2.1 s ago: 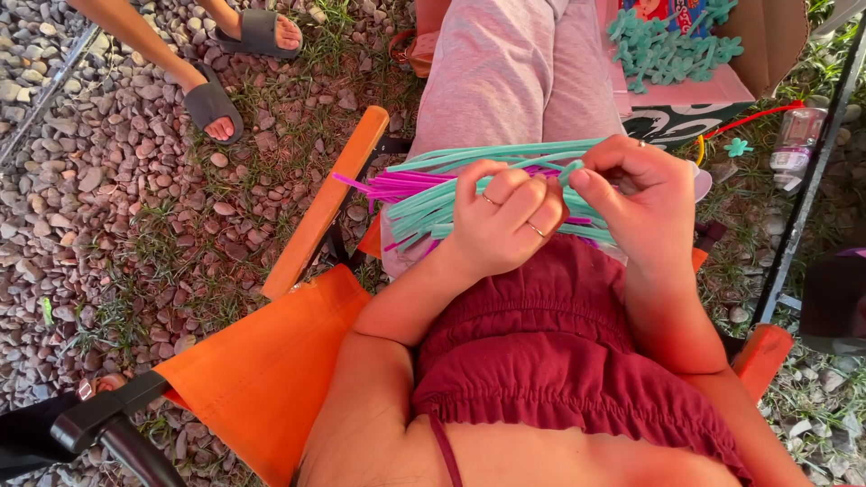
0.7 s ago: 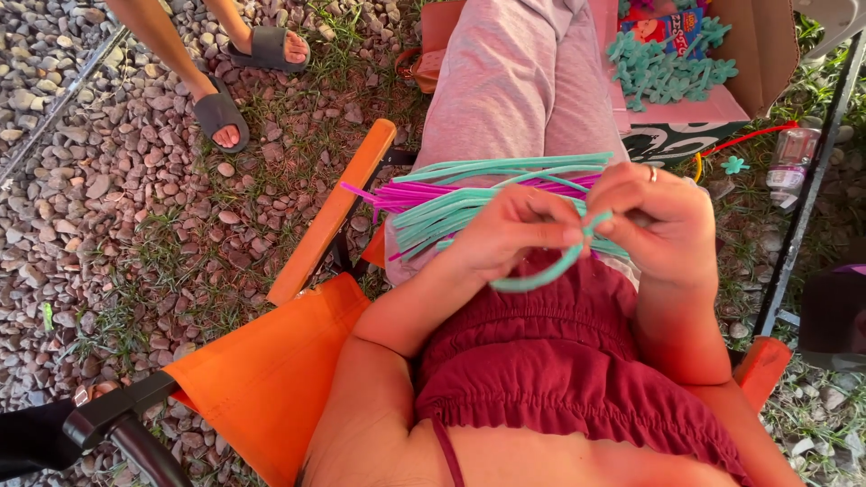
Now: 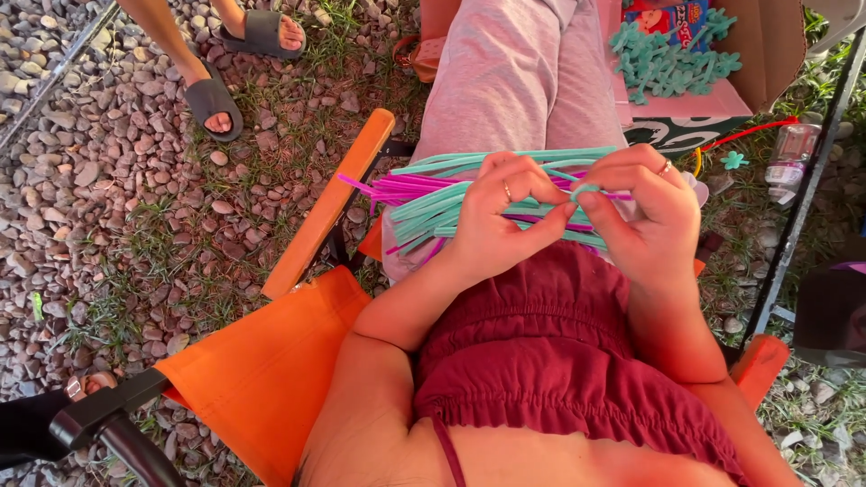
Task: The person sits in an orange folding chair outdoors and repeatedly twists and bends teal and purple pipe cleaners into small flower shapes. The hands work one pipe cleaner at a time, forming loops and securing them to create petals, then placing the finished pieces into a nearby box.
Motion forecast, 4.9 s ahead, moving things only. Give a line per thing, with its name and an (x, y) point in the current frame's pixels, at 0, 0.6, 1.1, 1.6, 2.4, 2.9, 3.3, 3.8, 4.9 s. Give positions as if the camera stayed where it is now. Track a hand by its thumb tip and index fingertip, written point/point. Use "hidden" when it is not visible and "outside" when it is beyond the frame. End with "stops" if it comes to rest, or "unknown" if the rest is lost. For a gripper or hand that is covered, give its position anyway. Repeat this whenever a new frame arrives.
teal pipe cleaner: (580, 193) (559, 228) (567, 203) (569, 164) (561, 153) (556, 158) (555, 163) (568, 186) (564, 205)
left hand: (574, 208)/(569, 202) (569, 250)/(571, 224) (566, 216)/(566, 193) (554, 172)/(562, 162) (556, 166)/(561, 165) (566, 177)/(561, 161) (554, 176)/(553, 180) (575, 213)/(567, 194) (560, 217)/(549, 225)
right hand: (580, 189)/(583, 184) (580, 234)/(581, 241) (593, 195)/(596, 199) (590, 163)/(597, 168) (583, 157)/(575, 145) (568, 165)/(567, 179) (578, 180)/(587, 160) (584, 189)/(598, 201) (577, 216)/(580, 207)

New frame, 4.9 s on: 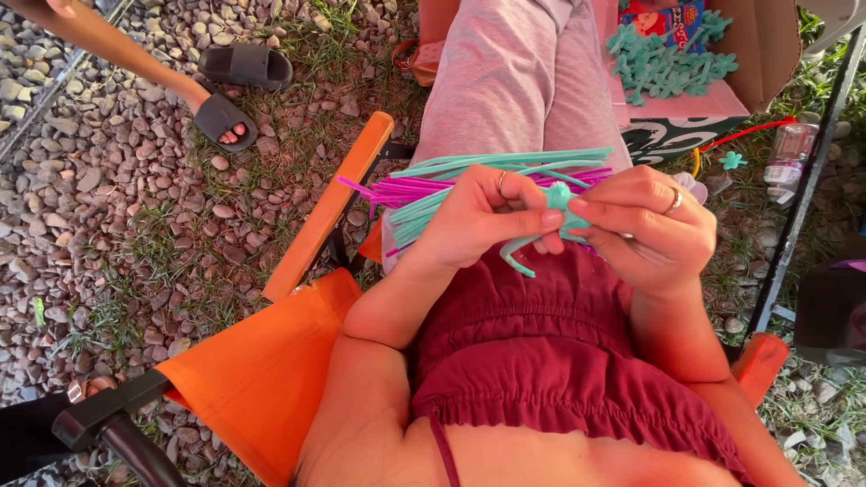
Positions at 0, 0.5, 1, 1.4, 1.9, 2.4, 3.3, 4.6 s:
teal pipe cleaner: (562, 206) (564, 216) (567, 214) (581, 230) (573, 221) (578, 220) (554, 164) (539, 153)
left hand: (557, 218)/(546, 226) (562, 234)/(540, 233) (564, 226)/(551, 242) (580, 216)/(563, 225) (566, 238)/(539, 242) (577, 238)/(553, 249) (557, 178)/(555, 172) (536, 157)/(530, 156)
right hand: (574, 217)/(577, 208) (586, 220)/(583, 217) (595, 216)/(576, 221) (600, 210)/(599, 215) (591, 228)/(595, 224) (601, 220)/(590, 231) (560, 198)/(567, 158) (546, 164)/(551, 169)

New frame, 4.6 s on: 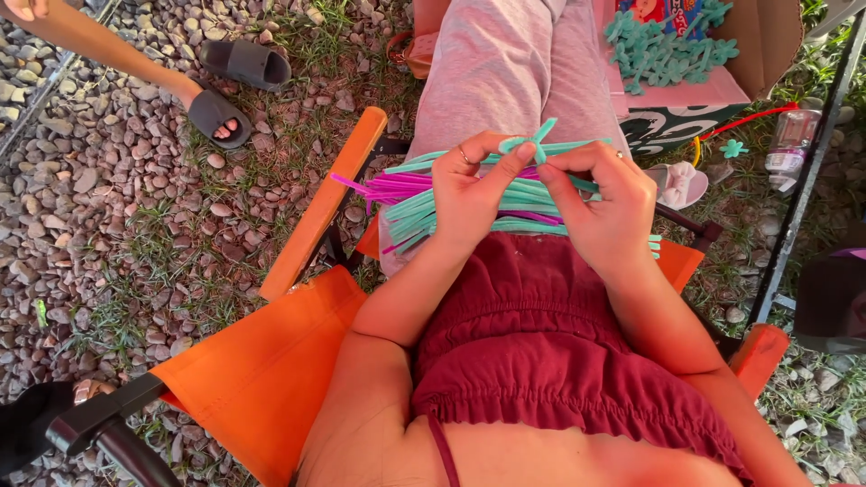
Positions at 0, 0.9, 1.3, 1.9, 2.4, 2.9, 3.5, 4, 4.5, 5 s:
teal pipe cleaner: (536, 147) (534, 131) (551, 138) (553, 191) (560, 160) (540, 125) (542, 122) (542, 126) (560, 196) (557, 193)
left hand: (533, 151)/(526, 151) (522, 137)/(518, 132) (546, 149)/(542, 138) (549, 208)/(549, 198) (558, 177)/(560, 166) (546, 141)/(546, 128) (535, 138)/(545, 127) (544, 147)/(548, 129) (564, 207)/(554, 215) (559, 198)/(550, 214)
right hand: (543, 159)/(547, 164) (550, 162)/(554, 147) (571, 144)/(576, 145) (588, 142)/(569, 174) (569, 130)/(587, 126) (558, 132)/(548, 137) (553, 139)/(547, 131) (563, 156)/(546, 143) (566, 191)/(570, 187) (563, 175)/(568, 166)

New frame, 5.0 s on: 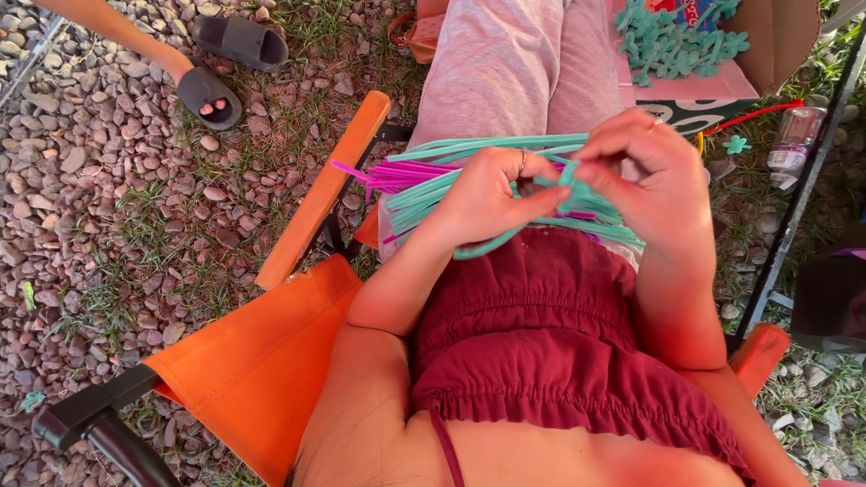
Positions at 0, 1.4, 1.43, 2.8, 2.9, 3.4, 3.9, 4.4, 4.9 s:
teal pipe cleaner: (567, 185) (579, 219) (580, 223) (582, 145) (583, 153) (584, 247) (575, 210) (579, 150) (569, 146)
left hand: (569, 190)/(559, 207) (571, 224)/(577, 225) (572, 226)/(578, 225) (565, 164)/(572, 148) (570, 171)/(567, 168) (578, 249)/(574, 255) (583, 214)/(572, 229) (578, 169)/(576, 162) (563, 156)/(559, 157)
right hand: (573, 167)/(579, 158) (575, 206)/(589, 204) (576, 207)/(589, 205) (590, 159)/(594, 160) (586, 162)/(594, 163) (592, 225)/(583, 228) (583, 197)/(592, 198) (599, 139)/(609, 151) (585, 163)/(595, 156)

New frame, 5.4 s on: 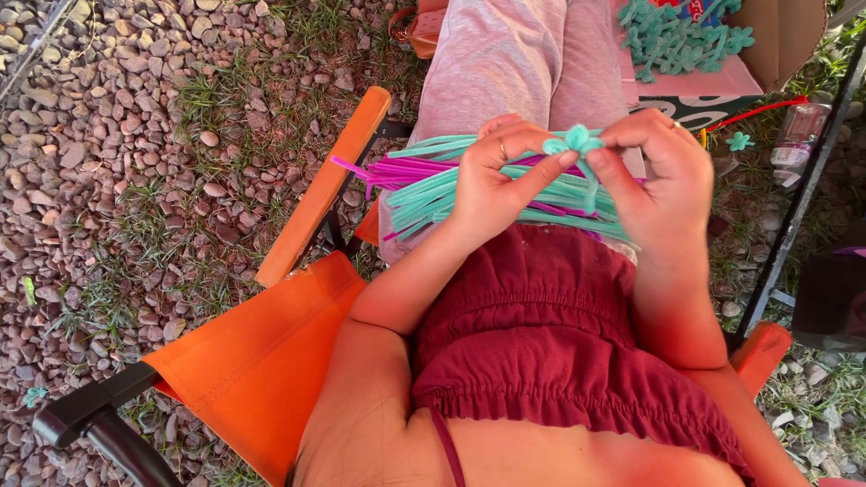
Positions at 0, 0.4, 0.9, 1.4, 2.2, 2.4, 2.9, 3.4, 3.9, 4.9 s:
teal pipe cleaner: (576, 145) (577, 139) (567, 161) (572, 143) (555, 117) (550, 114) (562, 126) (570, 157) (576, 139) (579, 221)
left hand: (573, 159)/(566, 156) (532, 127)/(561, 134) (564, 176)/(562, 168) (568, 155)/(566, 147) (551, 136)/(549, 129) (548, 132)/(547, 121) (556, 138)/(558, 132) (570, 166)/(536, 180) (555, 151)/(565, 137) (578, 235)/(574, 242)
right hand: (591, 144)/(600, 151) (608, 129)/(604, 135) (598, 133)/(597, 150) (584, 122)/(606, 127) (568, 136)/(569, 126) (568, 141)/(564, 117) (583, 127)/(587, 107) (584, 147)/(581, 152) (578, 138)/(583, 138) (590, 224)/(586, 219)

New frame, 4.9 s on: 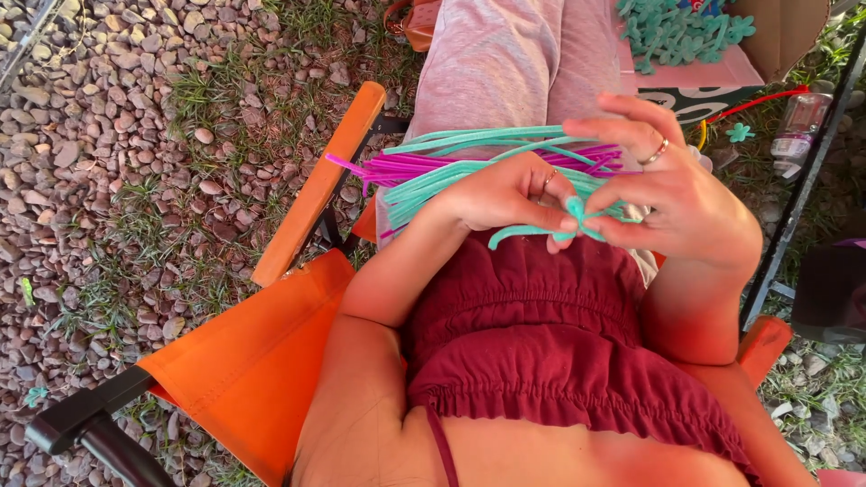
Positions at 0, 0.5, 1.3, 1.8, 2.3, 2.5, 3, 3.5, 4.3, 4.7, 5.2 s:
teal pipe cleaner: (578, 216) (573, 147) (575, 189) (577, 181) (546, 116) (547, 114) (564, 134) (558, 143) (560, 149) (565, 160) (565, 142)
left hand: (577, 230)/(573, 237) (561, 159)/(562, 150) (569, 199)/(562, 196) (586, 193)/(571, 198) (548, 120)/(544, 118) (558, 114)/(554, 104) (561, 142)/(561, 133) (560, 151)/(561, 140) (559, 157)/(556, 158) (565, 162)/(558, 168) (556, 149)/(552, 150)
right hand: (588, 219)/(585, 214) (593, 145)/(597, 152) (583, 182)/(590, 191) (598, 182)/(598, 176) (550, 145)/(543, 154) (566, 134)/(565, 138) (585, 123)/(593, 119) (579, 132)/(570, 145) (601, 129)/(583, 154) (588, 158)/(580, 154) (590, 139)/(591, 118)

